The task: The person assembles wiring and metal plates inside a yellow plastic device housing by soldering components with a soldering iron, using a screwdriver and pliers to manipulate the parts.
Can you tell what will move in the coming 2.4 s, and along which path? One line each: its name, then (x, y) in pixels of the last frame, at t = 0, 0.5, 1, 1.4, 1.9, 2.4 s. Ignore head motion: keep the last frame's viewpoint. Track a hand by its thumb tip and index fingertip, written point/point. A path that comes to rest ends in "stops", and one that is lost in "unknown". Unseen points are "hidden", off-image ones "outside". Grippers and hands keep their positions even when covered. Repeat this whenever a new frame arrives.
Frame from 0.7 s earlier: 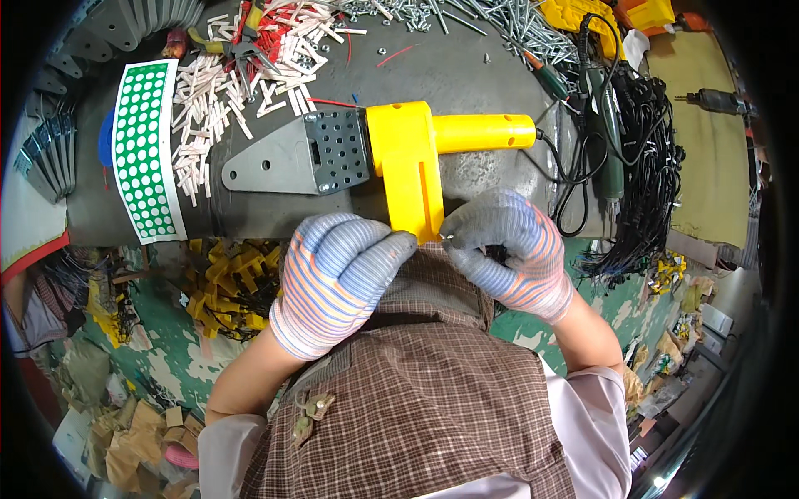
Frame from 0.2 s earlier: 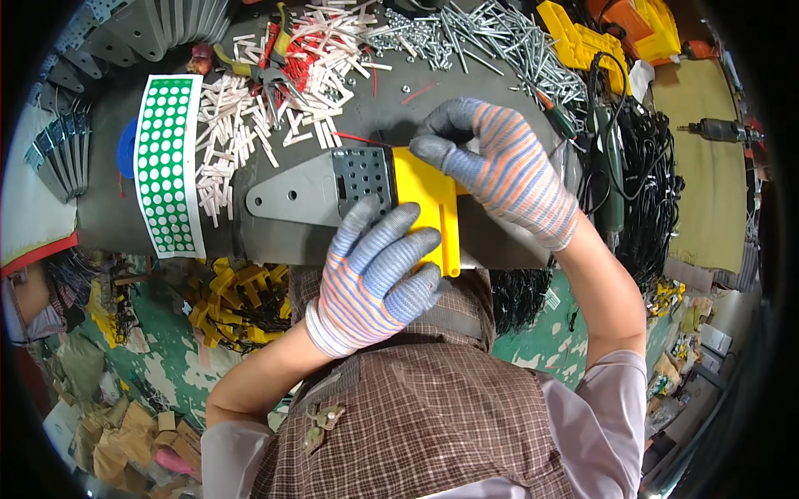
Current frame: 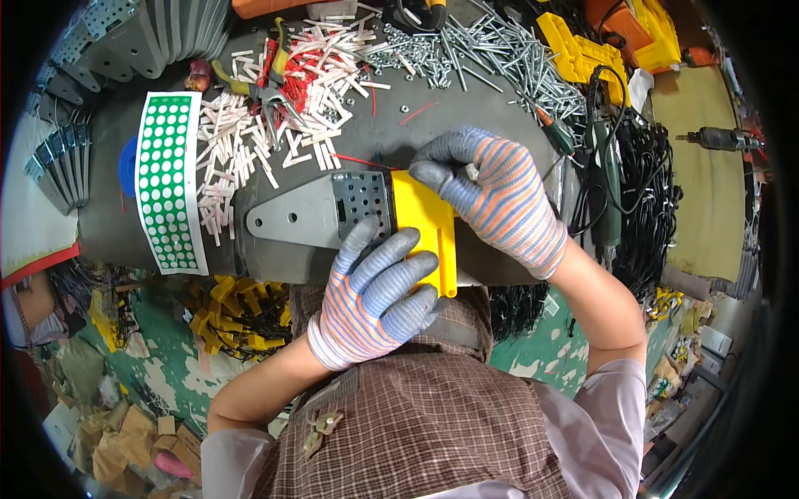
left hand: (430, 310)/(430, 293) (422, 306)/(420, 277) (421, 90)/(423, 72) (418, 82)/(418, 66) (435, 89)/(440, 75) (506, 171)/(500, 164)
right hand: (417, 171)/(424, 162) (503, 120)/(507, 105) (552, 170)/(554, 160) (534, 222)/(547, 208) (513, 234)/(534, 217) (498, 220)/(519, 209)

